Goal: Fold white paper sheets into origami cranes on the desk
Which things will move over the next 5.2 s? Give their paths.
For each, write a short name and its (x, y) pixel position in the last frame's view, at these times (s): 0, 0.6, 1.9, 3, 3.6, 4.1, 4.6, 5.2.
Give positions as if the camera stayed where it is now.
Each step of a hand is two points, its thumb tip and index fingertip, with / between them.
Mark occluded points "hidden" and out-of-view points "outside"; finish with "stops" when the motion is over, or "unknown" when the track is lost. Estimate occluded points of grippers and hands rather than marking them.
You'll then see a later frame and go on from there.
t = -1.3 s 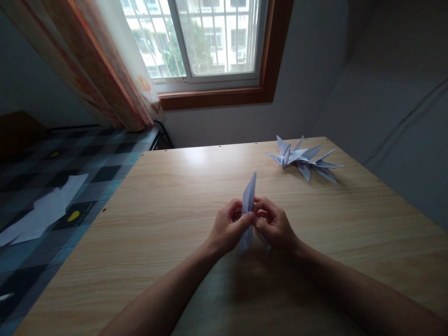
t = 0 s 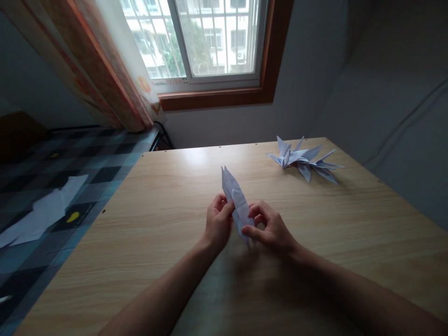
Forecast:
white origami paper sheet: (238, 203) (247, 209) (249, 221) (249, 223) (254, 216) (253, 215) (252, 213) (248, 208)
left hand: (238, 201)/(232, 204) (252, 213)/(246, 204) (251, 216)/(245, 208) (250, 218)/(246, 206) (246, 207)/(236, 204) (246, 210)/(239, 193) (247, 210)/(239, 212) (251, 212)/(243, 200)
right hand: (241, 229)/(251, 222) (253, 211)/(256, 202) (249, 216)/(249, 202) (250, 217)/(249, 202) (257, 210)/(260, 202) (259, 209)/(259, 202) (259, 207)/(259, 205) (254, 215)/(253, 205)

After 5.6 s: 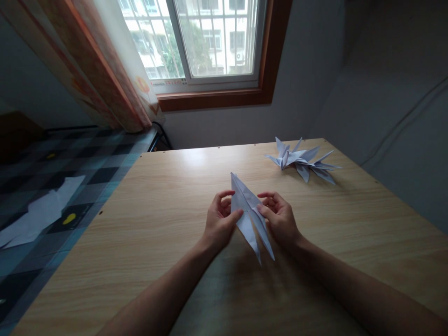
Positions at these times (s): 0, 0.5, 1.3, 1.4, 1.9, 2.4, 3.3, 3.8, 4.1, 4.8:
left hand: (246, 211)/(234, 194) (249, 214)/(243, 212) (240, 218)/(240, 217) (248, 223)/(241, 217) (254, 230)/(243, 217) (244, 217)/(243, 198) (243, 219)/(247, 197) (219, 195)/(244, 204) (248, 217)/(243, 204) (240, 203)/(234, 189)
right hand: (258, 206)/(259, 198) (254, 213)/(253, 207) (257, 216)/(249, 212) (256, 216)/(243, 205) (265, 216)/(253, 214) (263, 199)/(260, 201) (264, 199)/(262, 192) (257, 206)/(256, 198) (258, 206)/(257, 200) (253, 213)/(253, 199)

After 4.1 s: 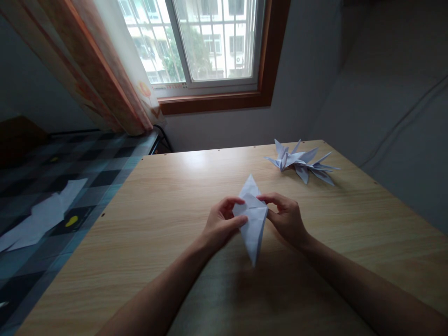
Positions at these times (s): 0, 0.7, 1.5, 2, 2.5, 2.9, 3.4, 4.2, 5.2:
white origami paper sheet: (251, 215) (243, 210) (252, 207) (250, 216) (246, 199) (255, 207) (258, 212) (260, 223) (252, 210)
left hand: (248, 219)/(242, 206) (239, 205)/(233, 191) (261, 241)/(250, 200) (239, 208)/(241, 205) (224, 197)/(213, 183) (240, 222)/(257, 215) (255, 242)/(249, 222) (265, 261)/(257, 224) (255, 258)/(240, 247)

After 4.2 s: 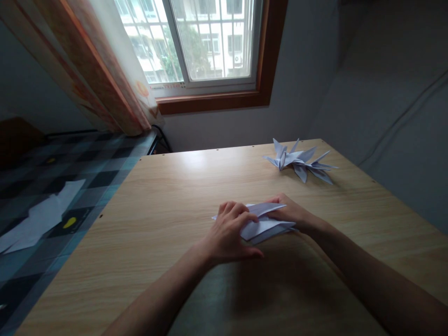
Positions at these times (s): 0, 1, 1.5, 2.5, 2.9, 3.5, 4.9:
white origami paper sheet: (258, 222) (250, 209) (258, 230) (216, 212) (193, 196) (166, 188) (166, 188)
white paper crane: (291, 159) (291, 159) (291, 159) (291, 159) (294, 159) (254, 194) (252, 201)
left hand: (264, 261)/(255, 224) (253, 257)/(238, 247) (261, 248)/(252, 231) (210, 208)/(199, 184) (195, 207)/(189, 190) (256, 200)/(247, 192) (251, 206)/(242, 192)
right hand: (263, 215)/(269, 221) (283, 193)/(277, 187) (251, 236)/(247, 202) (233, 225)/(236, 199) (269, 168)/(275, 157) (260, 199)/(256, 196) (255, 207)/(262, 197)

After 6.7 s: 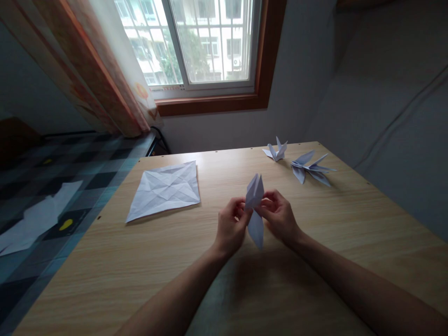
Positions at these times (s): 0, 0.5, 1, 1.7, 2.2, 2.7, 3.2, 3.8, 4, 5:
left hand: (254, 209)/(249, 205) (251, 211)/(243, 197) (251, 209)/(250, 209) (255, 211)/(248, 206) (251, 207)/(250, 208) (249, 208)/(247, 212) (248, 207)/(248, 198) (252, 207)/(241, 209) (258, 211)/(245, 207) (260, 215)/(249, 211)
right hand: (255, 208)/(261, 199) (256, 209)/(255, 208) (265, 199)/(265, 202) (251, 211)/(259, 203) (250, 221)/(256, 209) (255, 214)/(260, 209) (256, 210)/(257, 202) (255, 209)/(253, 203) (253, 207)/(258, 205) (257, 203)/(263, 205)

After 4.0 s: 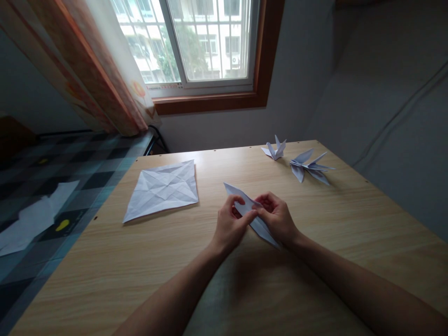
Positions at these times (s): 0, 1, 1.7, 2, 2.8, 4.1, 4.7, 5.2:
white paper crane: (251, 212) (253, 211) (251, 207) (253, 212) (252, 210) (250, 200) stops
left hand: (256, 211)/(243, 207) (259, 214)/(248, 210) (251, 210)/(238, 196) (250, 217)/(251, 202) (248, 203)/(241, 202) (241, 201)/(237, 197) (239, 203)/(242, 201) (245, 202)/(244, 208)
right hand: (251, 207)/(256, 204) (255, 202)/(261, 204) (255, 208)/(255, 197) (257, 209)/(249, 200) (256, 208)/(257, 199) (260, 199)/(263, 197) (261, 201)/(260, 201) (257, 205)/(259, 187)

